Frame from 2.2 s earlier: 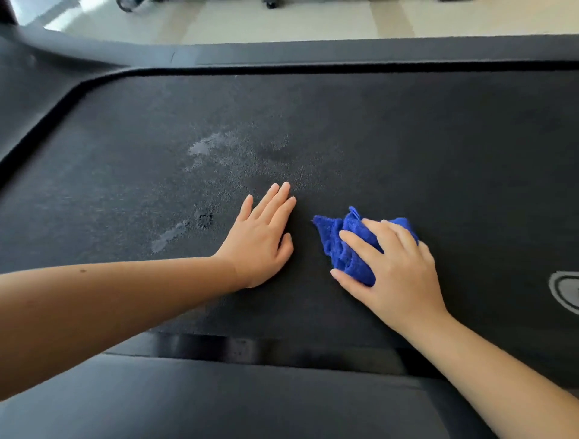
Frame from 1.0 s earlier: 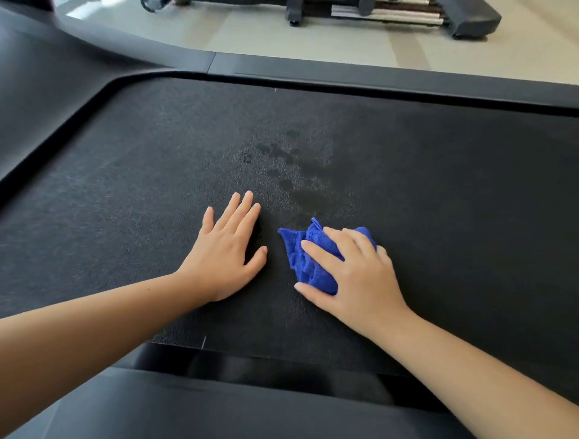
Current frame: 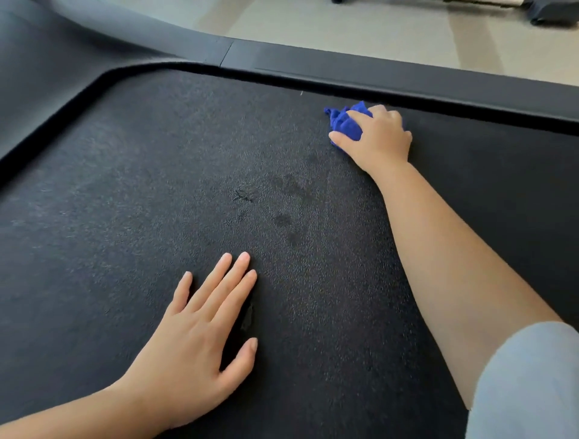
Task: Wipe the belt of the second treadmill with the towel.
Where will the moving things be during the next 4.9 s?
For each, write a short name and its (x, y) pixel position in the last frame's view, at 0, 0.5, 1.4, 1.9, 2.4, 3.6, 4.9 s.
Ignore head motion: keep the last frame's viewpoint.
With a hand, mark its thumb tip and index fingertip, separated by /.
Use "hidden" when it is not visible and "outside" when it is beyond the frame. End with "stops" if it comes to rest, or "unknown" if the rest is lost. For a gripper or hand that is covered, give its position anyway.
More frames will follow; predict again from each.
blue towel: (356, 123) (345, 239) (360, 358) outside (298, 418) (220, 368) (293, 113)
left hand: (253, 340)/(257, 272) (254, 337)/(255, 273) (251, 348)/(256, 263) (173, 378)/(197, 289) (163, 375)/(189, 295) (141, 351)/(168, 276) (210, 226)/(216, 181)
right hand: (331, 132)/(348, 110) (319, 261)/(333, 225) (320, 394)/(337, 332) outside/(347, 390) outside/(277, 389) (189, 415)/(206, 347) (275, 125)/(286, 100)

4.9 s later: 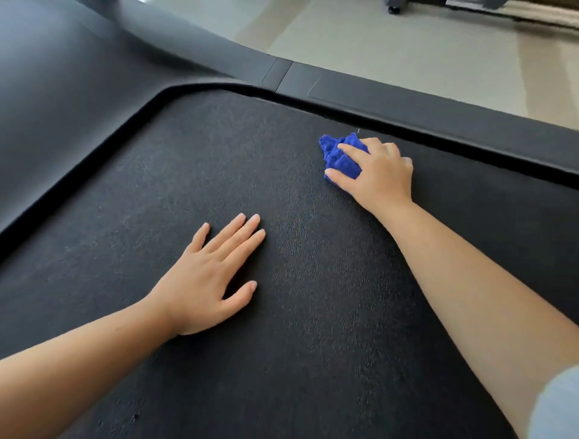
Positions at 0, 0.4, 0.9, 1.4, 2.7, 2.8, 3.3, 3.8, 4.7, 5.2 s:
blue towel: (349, 158) (346, 226) (386, 158) (358, 219) outside outside (125, 416) (187, 310) (254, 191) (281, 163)
left hand: (254, 282)/(263, 230) (255, 282)/(265, 230) (254, 284)/(264, 231) (251, 285)/(262, 227) (54, 428)/(104, 329) (62, 420)/(108, 329) (66, 357)/(85, 305) (125, 278)/(149, 225) (128, 276)/(149, 230) (130, 270)/(148, 229)
right hand: (329, 169)/(342, 141) (323, 247)/(334, 217) (362, 167)/(381, 144) (329, 230)/(350, 204) outside/(141, 436) outside outside/(121, 395) (149, 338)/(184, 290) (222, 209)/(249, 185) (254, 175)/(277, 152)

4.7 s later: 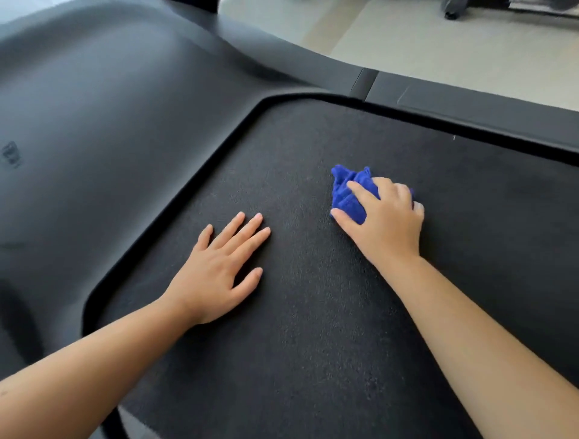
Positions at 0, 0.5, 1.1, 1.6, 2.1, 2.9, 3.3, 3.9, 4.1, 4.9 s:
blue towel: (362, 194) (382, 167) (362, 202) (348, 147) (318, 117) (281, 120) (289, 132) (288, 196) (265, 156) (277, 252)
left hand: (259, 269)/(269, 228) (262, 264)/(268, 227) (262, 265)/(268, 228) (259, 269)/(268, 227) (259, 270)/(266, 227) (260, 271)/(267, 229) (258, 268)/(268, 224) (258, 263)/(263, 221) (257, 264)/(266, 222) (234, 280)/(244, 240)
right hand: (333, 210)/(352, 188) (357, 178)/(375, 157) (339, 218)/(349, 196) (323, 159)/(338, 139) (297, 122)/(312, 106) (258, 125)/(273, 109) (266, 142)/(283, 120) (265, 210)/(281, 182) (244, 168)/(257, 144) (251, 270)/(269, 236)

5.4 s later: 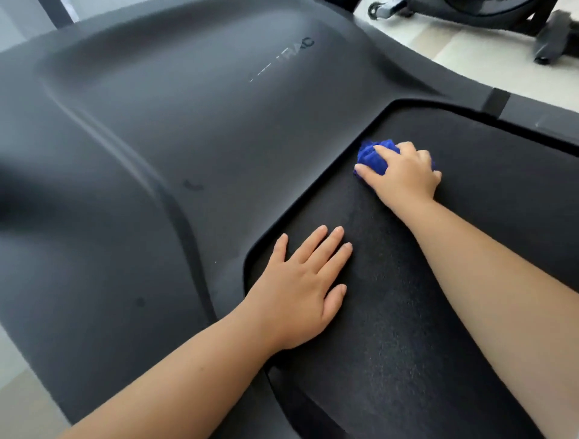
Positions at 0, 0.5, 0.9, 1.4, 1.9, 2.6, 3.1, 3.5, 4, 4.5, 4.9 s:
blue towel: (384, 158) (363, 197) (382, 182) (364, 181) (342, 191) (287, 291) (336, 335) outside (463, 417) (370, 229) (410, 273)
left hand: (343, 283)/(344, 247) (339, 286)/(337, 255) (339, 286)/(337, 254) (336, 284)/(334, 265) (244, 286)/(246, 257) (229, 275)/(241, 242) (269, 307)/(287, 270) (352, 365)/(337, 316) (343, 360)/(331, 314) (343, 357)/(331, 316) (346, 351)/(333, 305)
right hand: (357, 163)/(377, 143) (336, 207)/(352, 186) (355, 189)/(374, 167) (336, 188)/(354, 167) (311, 194)/(330, 175) (254, 324)/(265, 282) (308, 371)/(315, 322) outside/(549, 426) outside/(432, 387) (341, 245)/(356, 217) (381, 291)/(392, 259)

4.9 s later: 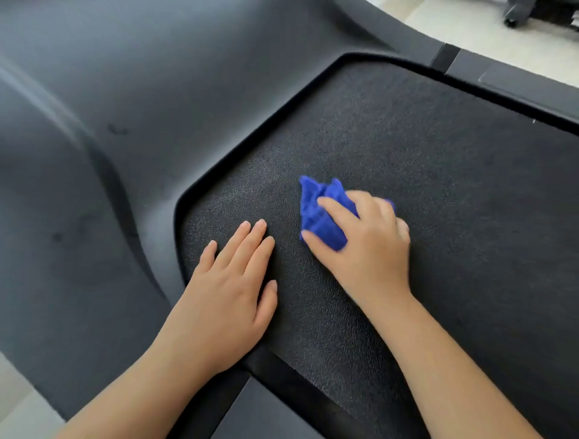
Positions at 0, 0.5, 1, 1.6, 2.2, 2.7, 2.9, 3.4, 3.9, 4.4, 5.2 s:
blue towel: (335, 213) (361, 162) (479, 259) outside outside outside outside outside outside outside outside
left hand: (271, 281)/(266, 246) (271, 283)/(265, 249) (377, 293)/(343, 247) (565, 335)/(549, 283) outside/(578, 306) outside outside outside outside outside outside
right hand: (306, 229)/(323, 202) (329, 170)/(352, 149) (450, 272)/(468, 243) outside outside outside outside outside outside outside outside

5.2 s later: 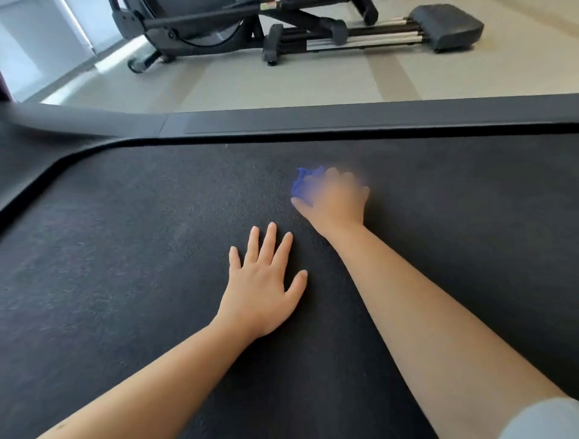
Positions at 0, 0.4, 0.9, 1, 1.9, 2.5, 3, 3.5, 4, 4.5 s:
blue towel: (315, 186) (374, 154) (286, 155) (327, 147) (426, 208) (493, 325) (411, 430) outside outside outside
left hand: (303, 270)/(288, 225) (307, 267)/(290, 234) (301, 273)/(285, 242) (301, 273)/(286, 241) (303, 268)/(288, 228) (284, 296)/(282, 258) (341, 407)/(343, 325) outside/(347, 333) outside/(347, 335) (335, 421)/(344, 335)
right hand: (295, 196)/(310, 175) (354, 160)/(370, 146) (268, 164)/(280, 146) (305, 156)/(319, 139) (402, 213)/(426, 195) (458, 332)/(485, 298) outside/(389, 395) outside/(411, 438) outside/(386, 397) outside/(415, 422)

